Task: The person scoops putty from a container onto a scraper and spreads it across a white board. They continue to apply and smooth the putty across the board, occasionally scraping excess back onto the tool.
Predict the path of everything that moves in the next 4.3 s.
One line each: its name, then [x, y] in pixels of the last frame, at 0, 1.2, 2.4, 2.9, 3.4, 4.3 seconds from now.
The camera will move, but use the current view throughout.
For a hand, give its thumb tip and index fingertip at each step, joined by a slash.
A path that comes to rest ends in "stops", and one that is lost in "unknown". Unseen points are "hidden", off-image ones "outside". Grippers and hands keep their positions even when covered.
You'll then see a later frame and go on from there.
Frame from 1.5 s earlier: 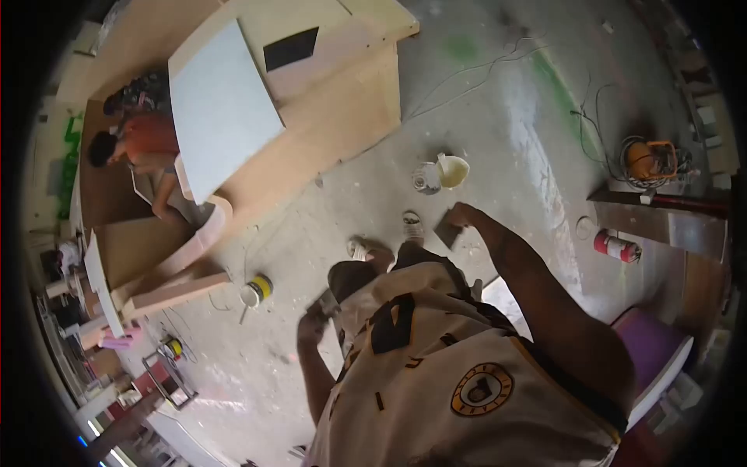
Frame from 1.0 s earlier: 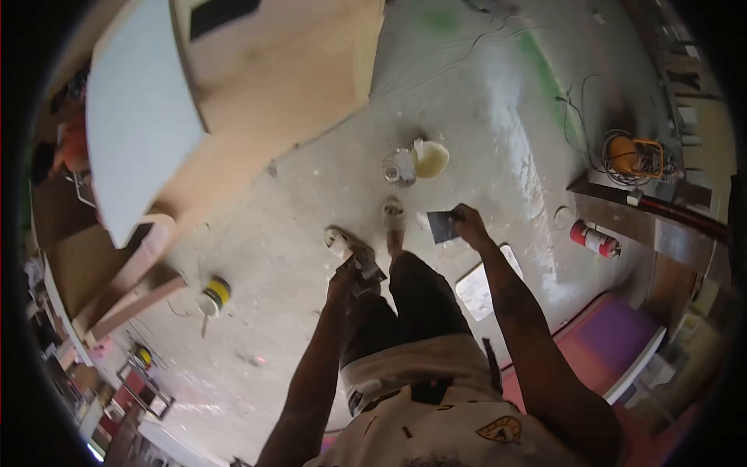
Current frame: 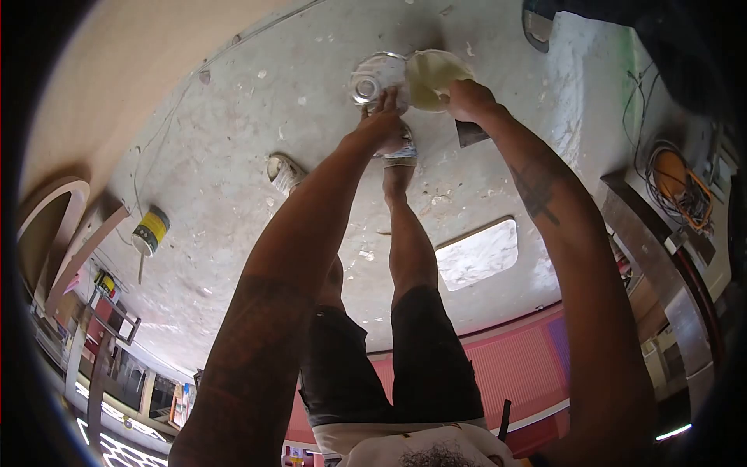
putty-covered wide metal scraper: [400, 149] [398, 156] [424, 90] [449, 93] hidden hidden
dark metal scraper blade: [472, 132] [492, 152] [475, 263] [513, 188] [628, 376] hidden
wooden putty stirring stick: [444, 96] [451, 99] [452, 139] [454, 92] stops
left hand: [404, 142]/[401, 123] [401, 145]/[397, 97] [427, 93]/[427, 93] [440, 98]/[442, 85] unknown
right hand: [444, 101]/[455, 98] [463, 105]/[458, 107] [468, 192]/[483, 163] [507, 134]/[517, 128] [653, 357]/[644, 363] unknown

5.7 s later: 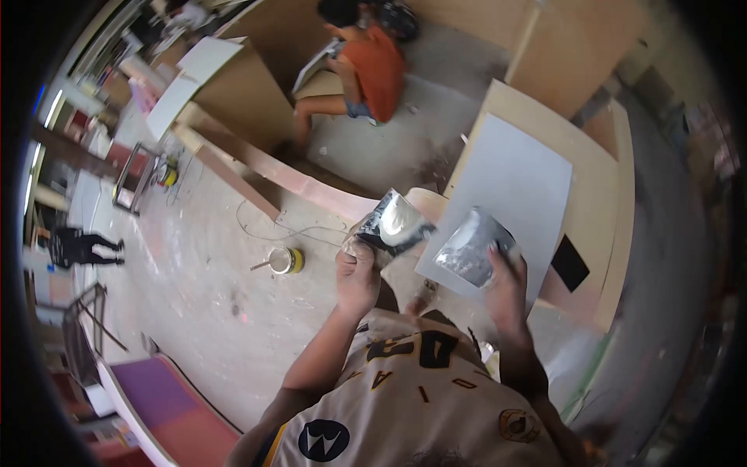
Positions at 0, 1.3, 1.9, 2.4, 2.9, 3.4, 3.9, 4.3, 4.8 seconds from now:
putty-covered wide metal scraper: [392, 225] [397, 130] [397, 132] [393, 134] [399, 136] [400, 138] [390, 140] [389, 142] [389, 153]
dark metal scraper blade: [473, 246] [494, 120] [499, 122] [500, 124] [506, 125] [492, 119] [494, 121] [494, 120] [490, 137]
left hand: [360, 245]/[379, 228] [383, 138]/[400, 133] [381, 140]/[396, 136] [378, 143]/[393, 138] [383, 145]/[397, 139] [384, 146]/[398, 141] [377, 148]/[391, 142] [377, 150]/[392, 144] [378, 160]/[394, 155]
right hand: [488, 250]/[480, 240] [507, 131]/[499, 119] [506, 130]/[499, 116] [510, 130]/[504, 117] [512, 131]/[509, 121] [502, 126]/[497, 119] [504, 134]/[499, 118] [505, 132]/[502, 117] [506, 145]/[495, 134]

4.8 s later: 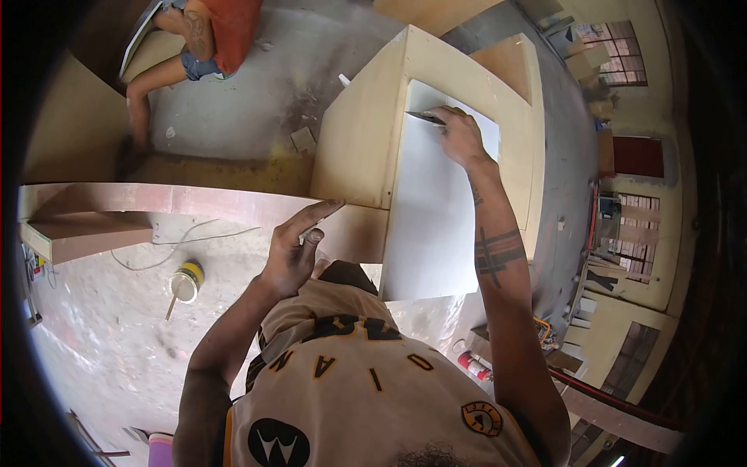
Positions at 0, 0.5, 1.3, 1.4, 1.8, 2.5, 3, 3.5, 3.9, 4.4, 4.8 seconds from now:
putty-covered wide metal scraper: [333, 209] [342, 262] [349, 334] [350, 337] [359, 340] [376, 264] [331, 189] [385, 130] [347, 115] [326, 137] [323, 135]
dark metal scraper blade: [425, 117] [420, 156] [399, 267] [396, 282] [413, 321] [444, 236] [441, 96] [402, 137] [454, 80] [450, 71] [465, 92]
left hand: [326, 230]/[337, 205] [339, 278]/[347, 250] [336, 348]/[341, 322] [336, 349]/[342, 323] [336, 344]/[351, 333] [360, 247]/[380, 233] [307, 163]/[327, 164] [360, 105]/[387, 117] [318, 89]/[340, 90] [298, 115]/[319, 113] [296, 111]/[319, 112]
right hand: [447, 130]/[431, 113] [445, 168]/[426, 152] [419, 276]/[406, 263] [416, 290]/[405, 278] [428, 327]/[418, 316] [458, 257]/[451, 230] [448, 113]/[447, 97] [411, 162]/[396, 133] [465, 83]/[451, 71] [458, 69]/[448, 62] [474, 96]/[470, 88]

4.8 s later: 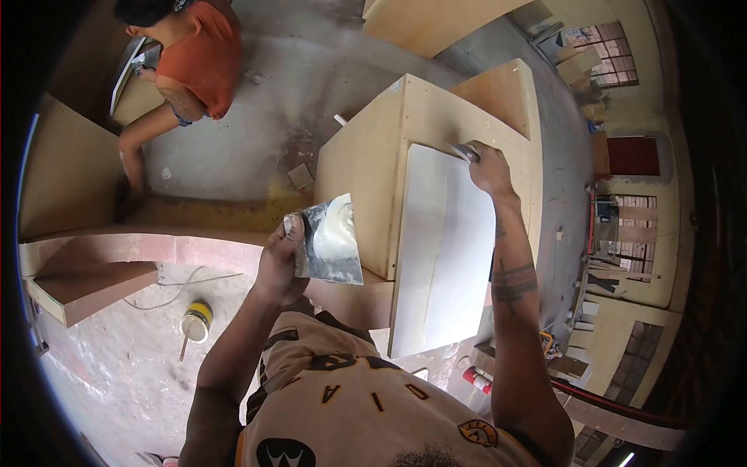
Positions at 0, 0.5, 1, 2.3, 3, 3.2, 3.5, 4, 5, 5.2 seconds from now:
putty-covered wide metal scraper: [327, 241] [316, 247] [354, 251] [327, 246] [314, 251] [310, 252] [313, 259] [332, 272] [323, 368] [331, 376]
dark metal scraper blade: [463, 152] [439, 142] [378, 314] [427, 160] [450, 161] [444, 158] [424, 159] [422, 205] [386, 359] [391, 384]
left hand: [297, 217]/[319, 213] [282, 226]/[307, 220] [323, 227]/[353, 227] [286, 234]/[314, 227] [275, 242]/[302, 230] [271, 244]/[297, 233] [275, 248]/[300, 239] [296, 260]/[318, 254] [299, 363]/[322, 353] [309, 370]/[329, 364]
right hand: [473, 157]/[469, 146] [454, 142]/[445, 130] [382, 301]/[368, 291] [436, 179]/[432, 156] [457, 170]/[456, 156] [447, 170]/[449, 159] [432, 168]/[432, 153] [432, 219]/[423, 201] [403, 369]/[395, 358] [403, 393]/[396, 384]

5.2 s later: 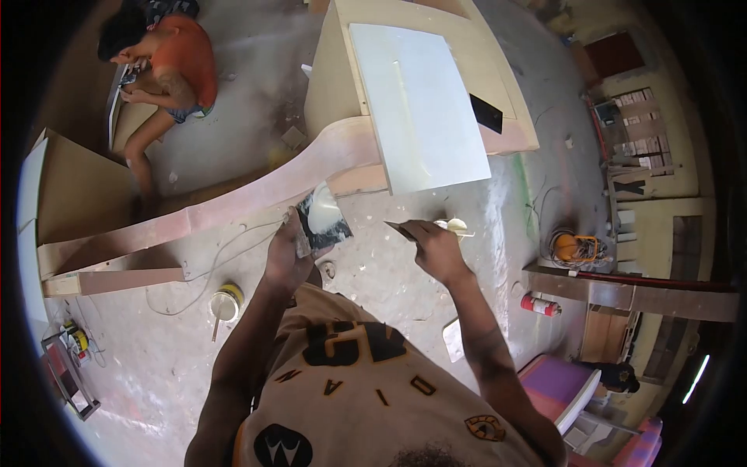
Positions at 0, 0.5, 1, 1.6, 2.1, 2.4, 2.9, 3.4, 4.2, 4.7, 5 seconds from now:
putty-covered wide metal scraper: [322, 218] [375, 254] [426, 188] [315, 96] [288, 86] [289, 82] [284, 80] [283, 85] [279, 85] [281, 91] [275, 97]
dark metal scraper blade: [402, 230] [416, 266] [423, 238] [419, 41] [398, 34] [388, 33] [387, 30] [387, 31] [401, 32] [397, 30] [386, 34]
left hand: [293, 208]/[317, 204] [358, 229]/[381, 232] [405, 222]/[424, 199] [295, 105]/[301, 95] [269, 94]/[277, 90] [269, 90]/[279, 86] [264, 88]/[273, 82] [263, 94]/[271, 87] [259, 94]/[269, 88] [263, 101]/[271, 94] [255, 107]/[264, 100]
right hand: [421, 242]/[406, 226] [412, 290]/[409, 271] [434, 218]/[419, 209] [426, 48]/[419, 38] [420, 41]/[399, 28] [409, 37]/[392, 26] [409, 36]/[390, 24] [405, 39]/[391, 26] [411, 38]/[401, 28] [411, 33]/[395, 24] [408, 39]/[390, 29]

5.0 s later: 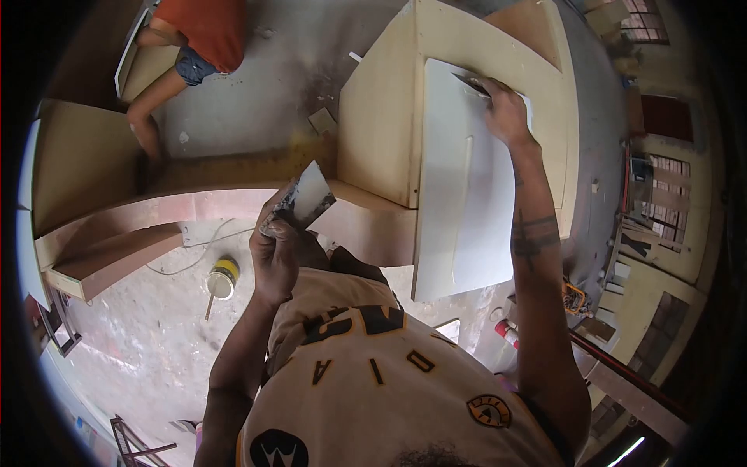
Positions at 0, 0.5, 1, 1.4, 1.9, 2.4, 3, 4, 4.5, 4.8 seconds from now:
putty-covered wide metal scraper: [307, 196] [327, 249] [360, 322] [372, 344] [379, 325] [350, 251] [349, 202] [336, 201] [338, 218] [343, 220]
dark metal scraper blade: [470, 84] [467, 137] [455, 228] [448, 285] [472, 298] [496, 112] [501, 94] [490, 89] stops
left hand: [279, 219]/[291, 189] [302, 278]/[309, 232] [337, 340]/[341, 313] [347, 362]/[358, 343] [356, 339]/[363, 312] [317, 273]/[331, 242] [314, 213]/[331, 191] [304, 213]/[320, 189] [306, 233]/[324, 206] [313, 234]/[328, 208]
right hand: [495, 103]/[479, 80] [494, 152]/[473, 135] [479, 238]/[461, 223] [468, 289]/[454, 281] [492, 306]/[477, 295] [509, 140]/[501, 109] [516, 114]/[505, 88] [507, 108]/[497, 82] [505, 114]/[490, 79] [509, 109]/[489, 79]

